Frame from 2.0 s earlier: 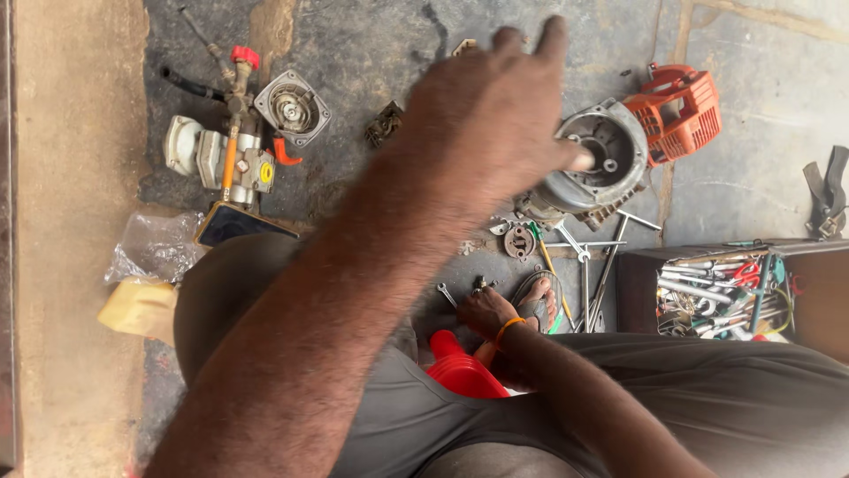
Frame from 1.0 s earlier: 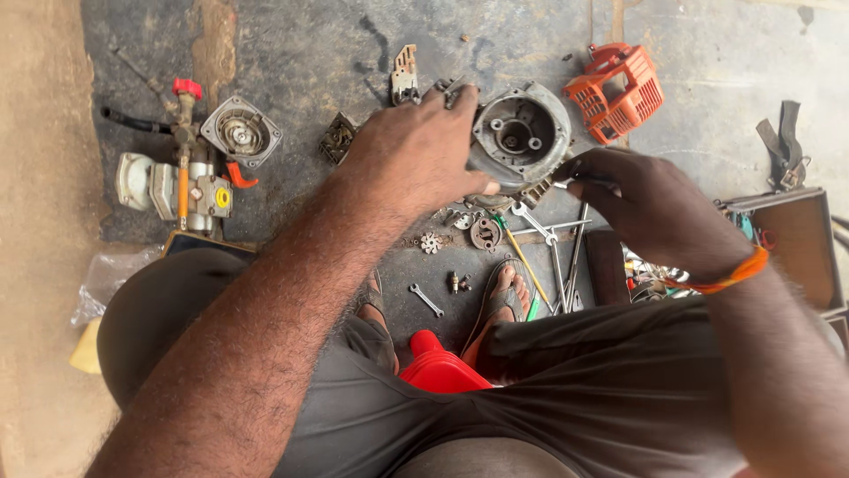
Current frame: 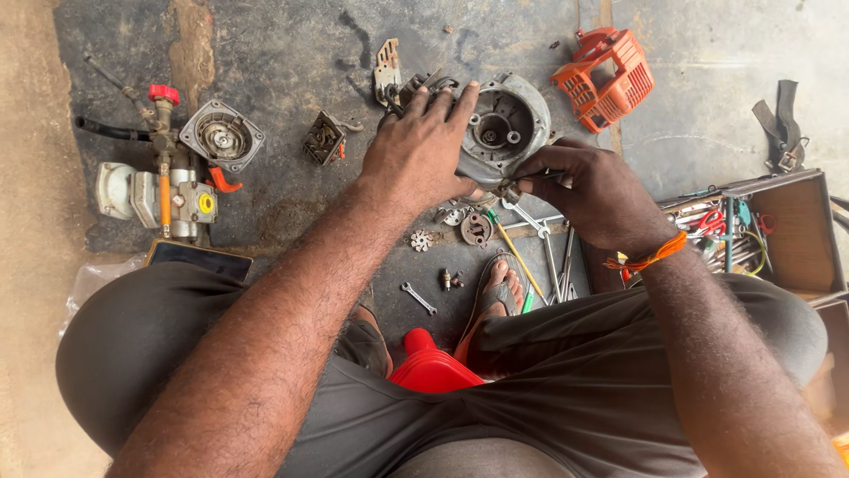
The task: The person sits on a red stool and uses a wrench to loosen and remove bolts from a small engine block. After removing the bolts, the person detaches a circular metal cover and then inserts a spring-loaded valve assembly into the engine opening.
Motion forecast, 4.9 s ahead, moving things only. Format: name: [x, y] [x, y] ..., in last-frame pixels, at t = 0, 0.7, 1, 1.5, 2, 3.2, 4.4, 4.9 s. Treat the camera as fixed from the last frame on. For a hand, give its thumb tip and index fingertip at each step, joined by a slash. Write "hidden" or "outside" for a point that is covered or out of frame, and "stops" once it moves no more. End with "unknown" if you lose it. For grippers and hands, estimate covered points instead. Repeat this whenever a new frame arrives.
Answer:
L-shaped hex key wrench: [544, 177] [548, 172] [550, 175] [532, 191] [486, 206] [556, 163] [554, 169] [545, 178]
left hand: [475, 199]/[468, 79] [481, 198]/[473, 81] [491, 199]/[472, 79] [495, 199]/[462, 73] [486, 189]/[459, 77] [487, 206]/[460, 79] stops
right hand: [521, 190]/[520, 178] [526, 184]/[525, 170] [526, 187]/[533, 169] [530, 197]/[538, 181] [497, 189]/[482, 194] [542, 175]/[539, 167] [544, 182]/[539, 170] [541, 190]/[543, 176]

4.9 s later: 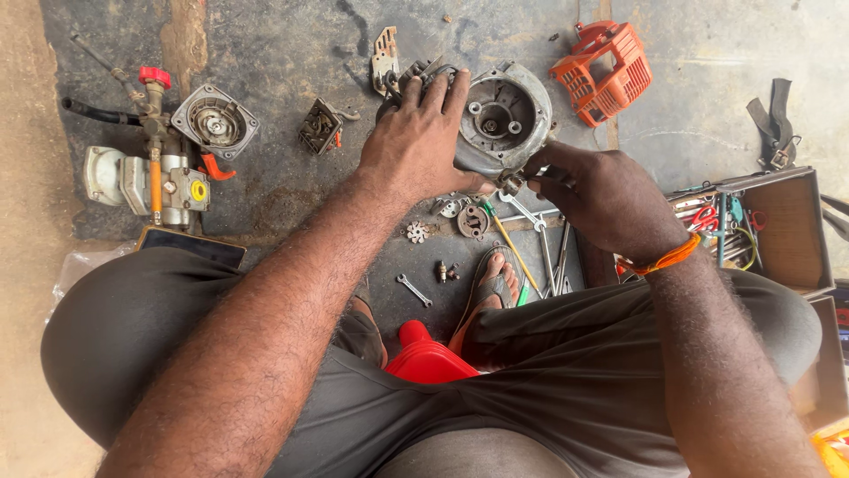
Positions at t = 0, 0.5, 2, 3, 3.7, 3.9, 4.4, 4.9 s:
L-shaped hex key wrench: [540, 174] [522, 197] [546, 174] [547, 165] [556, 155] [551, 176] [482, 188] [491, 185]
left hand: [486, 199]/[455, 72] [485, 196]/[454, 71] [485, 200]/[456, 71] [487, 201]/[458, 71] [487, 199]/[457, 69] [486, 199]/[457, 67] [479, 183]/[452, 64] [493, 187]/[457, 65]
right hand: [535, 185]/[538, 172] [529, 212]/[531, 191] [538, 184]/[537, 172] [536, 173]/[542, 161] [535, 170]/[551, 155] [539, 186]/[556, 172] [464, 189]/[478, 183] [471, 192]/[486, 180]

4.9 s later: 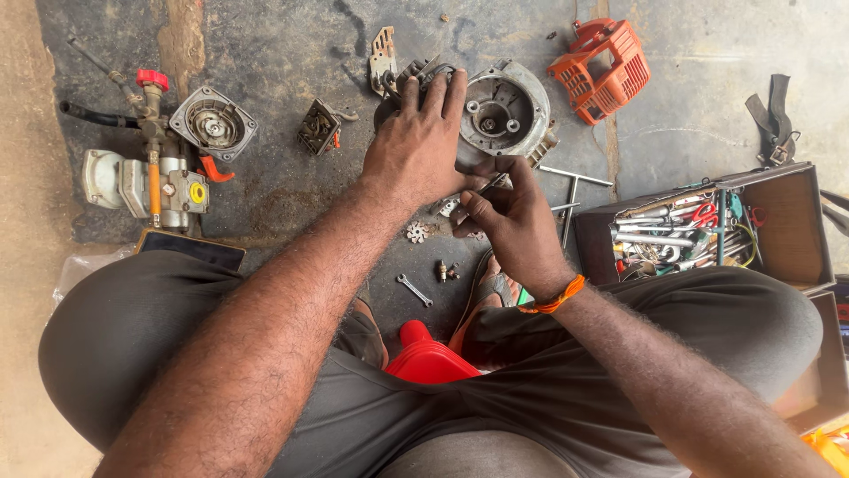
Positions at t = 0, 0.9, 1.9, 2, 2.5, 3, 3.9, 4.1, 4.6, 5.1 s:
L-shaped hex key wrench: [486, 187] [554, 164] [546, 162] [544, 162] [544, 154] [562, 173] [530, 160] [529, 162] [555, 142] [553, 151]
right hand: [466, 195]/[480, 183] [543, 174]/[539, 168] [530, 172]/[529, 165] [531, 172]/[532, 163] [531, 166]/[537, 158] [538, 177]/[547, 160] [529, 165]/[519, 149] [531, 164]/[520, 151] [532, 169]/[519, 151] [529, 170]/[557, 142]

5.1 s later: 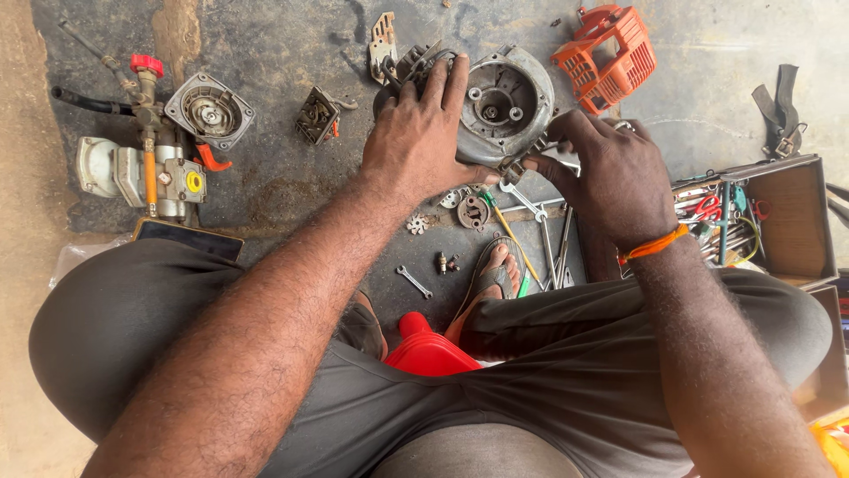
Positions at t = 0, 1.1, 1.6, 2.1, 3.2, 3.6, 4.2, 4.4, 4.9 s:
L-shaped hex key wrench: [553, 145] [500, 157] [551, 155] [555, 154] [537, 166] [516, 167] [487, 168] [484, 164] [474, 170]
left hand: [493, 187]/[454, 56] [489, 176]/[455, 46] [496, 183]/[457, 49] [495, 182]/[457, 49] [498, 183]/[456, 46] [491, 183]/[451, 49] [486, 170]/[450, 40] [451, 159]/[455, 42] [445, 152]/[458, 40]
right hand: [529, 164]/[558, 136] [484, 194]/[500, 150] [538, 165]/[540, 154] [534, 162]/[536, 153] [548, 175]/[558, 172] [497, 202]/[506, 229] [468, 180]/[472, 197] [463, 175]/[488, 201] [487, 154]/[469, 169]

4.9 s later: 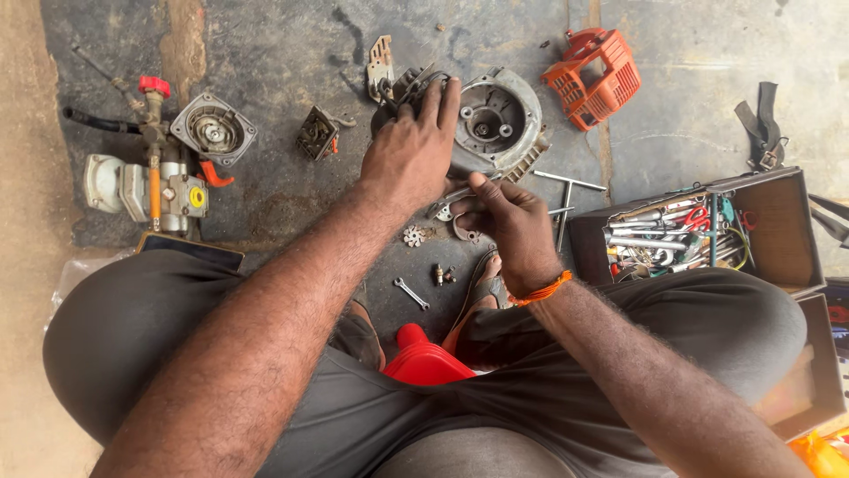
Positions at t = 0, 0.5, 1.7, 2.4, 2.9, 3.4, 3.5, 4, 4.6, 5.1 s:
L-shaped hex key wrench: [464, 193] [526, 193] [541, 172] [531, 166] [528, 165] [540, 184] [542, 181] [544, 190] [518, 191] [544, 176]
left hand: [438, 176]/[448, 74] [466, 202]/[449, 79] [474, 202]/[447, 79] [471, 201]/[443, 78] [486, 200]/[445, 78] [491, 202]/[443, 80] [490, 199]/[439, 86] [498, 197]/[439, 84] [494, 200]/[433, 86] [500, 185]/[443, 76]
right hand: [477, 178]/[460, 191] [512, 207]/[510, 192] [522, 185]/[525, 175] [514, 178]/[523, 168] [512, 182]/[531, 169] [515, 184]/[539, 191] [518, 183]/[544, 186] [518, 185]/[544, 210] [518, 199]/[528, 199] [541, 183]/[540, 177]

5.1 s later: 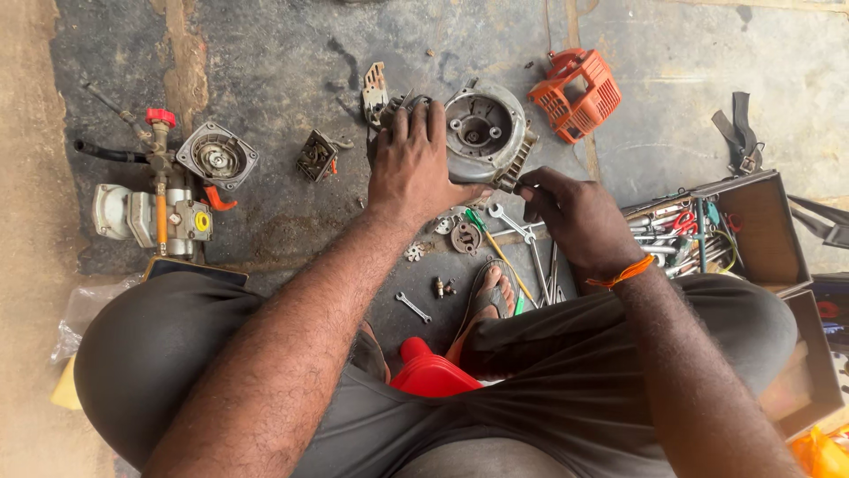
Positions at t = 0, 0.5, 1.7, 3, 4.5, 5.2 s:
L-shaped hex key wrench: [528, 187] [534, 171] [524, 166] [536, 168] [520, 183] [558, 136]
right hand: [526, 195]/[525, 189] [530, 182]/[526, 172] [520, 177]/[527, 167] [503, 188]/[530, 178] [503, 198]/[498, 179] [561, 147]/[557, 131]

